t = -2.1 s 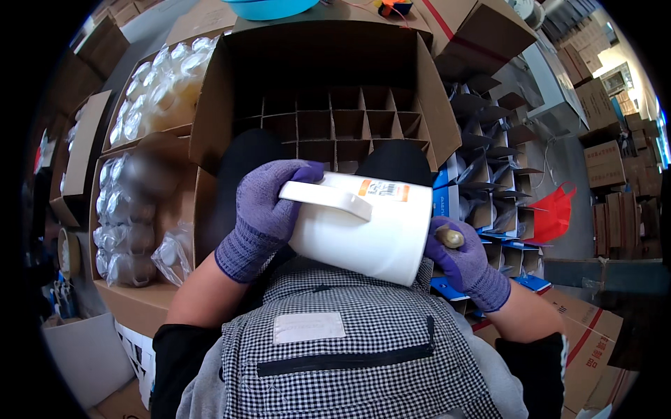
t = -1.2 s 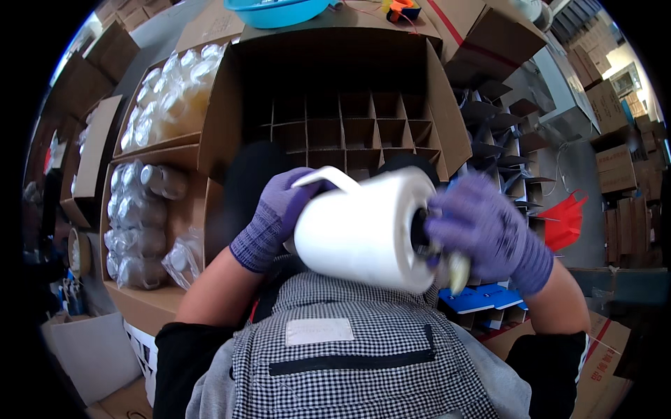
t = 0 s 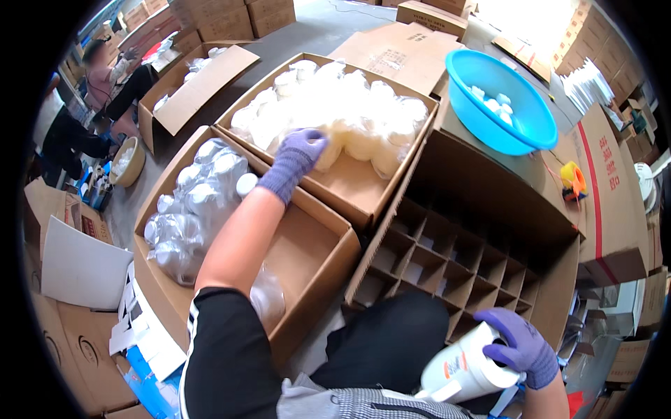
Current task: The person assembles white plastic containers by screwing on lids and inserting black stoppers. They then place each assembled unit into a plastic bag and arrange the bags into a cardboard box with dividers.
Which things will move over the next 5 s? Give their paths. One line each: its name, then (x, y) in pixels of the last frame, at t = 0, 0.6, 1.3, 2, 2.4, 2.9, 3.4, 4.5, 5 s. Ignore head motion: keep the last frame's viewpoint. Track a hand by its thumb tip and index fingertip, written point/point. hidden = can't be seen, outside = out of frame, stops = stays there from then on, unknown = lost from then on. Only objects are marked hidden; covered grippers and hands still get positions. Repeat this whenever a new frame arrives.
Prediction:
white plastic flask jug: (470, 367) (468, 370) (468, 370) (468, 370) (479, 357) (460, 376) outside outside outside
clear plastic bag: hidden (282, 141) (584, 268) (605, 394) (531, 385) outside hidden outside outside
left hand: (325, 140)/(322, 138) (272, 132)/(277, 129) (545, 295)/(578, 240) outside/(464, 418) (426, 417)/(434, 410) outside (427, 378)/(440, 367) (422, 388)/(436, 383) (421, 398)/(434, 394)
right hand: (485, 353)/(483, 317) (486, 335)/(475, 315) (542, 288)/(528, 263) outside (481, 414)/(479, 406) (426, 410)/(428, 404) outside outside outside

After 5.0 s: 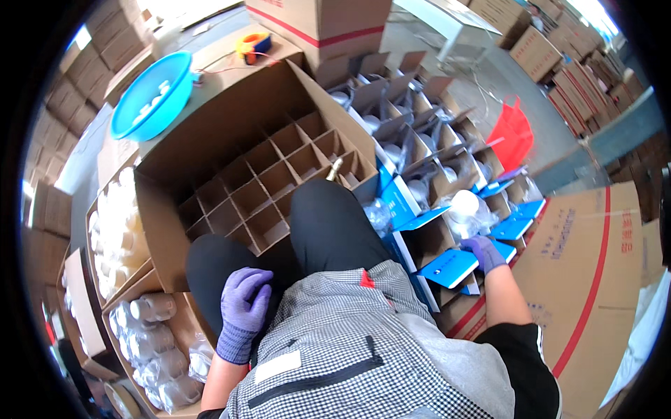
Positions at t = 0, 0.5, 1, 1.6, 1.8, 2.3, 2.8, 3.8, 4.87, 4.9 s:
small cream-handled tool: (334, 170) (334, 170) (334, 170) (331, 155) (250, 81) (222, 74) stops
large cardboard box with dividers: (252, 173) (252, 173) (249, 181) (248, 154) (248, 154) (246, 172) (239, 176) (198, 140) (53, 325) (62, 323)
left hand: (267, 288)/(267, 276) (245, 248)/(242, 234) (294, 243)/(284, 240) (326, 168)/(321, 171) (241, 94)/(234, 91) (307, 248)/(295, 238) (292, 240)/(285, 238) (200, 133)/(181, 145) unknown
right hand: (466, 240)/(464, 235) (374, 185)/(368, 166) (294, 281)/(299, 276) (296, 288)/(297, 288) (290, 291)/(286, 291) (286, 297)/(285, 294) (296, 278)/(294, 274) (257, 281)/(241, 264) (80, 345)/(71, 297) (79, 334)/(72, 295)

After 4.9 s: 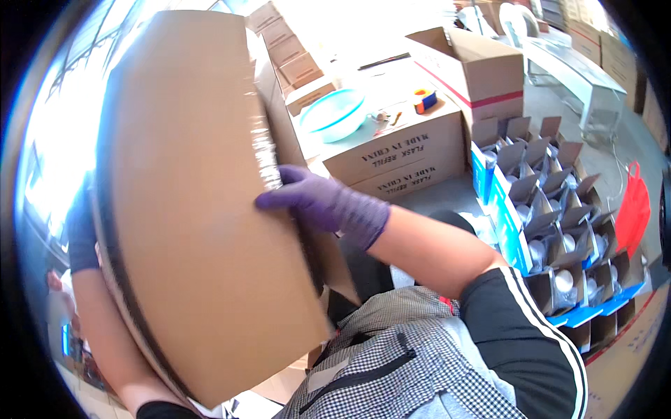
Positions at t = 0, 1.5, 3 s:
large cardboard box with dividers: (215, 209) (230, 230) (250, 229)
left hand: (93, 183)/(101, 182) (140, 156)/(147, 152) (156, 133)/(140, 112)
right hand: (259, 195)/(255, 188) (281, 185)/(287, 184) (280, 191)/(292, 206)

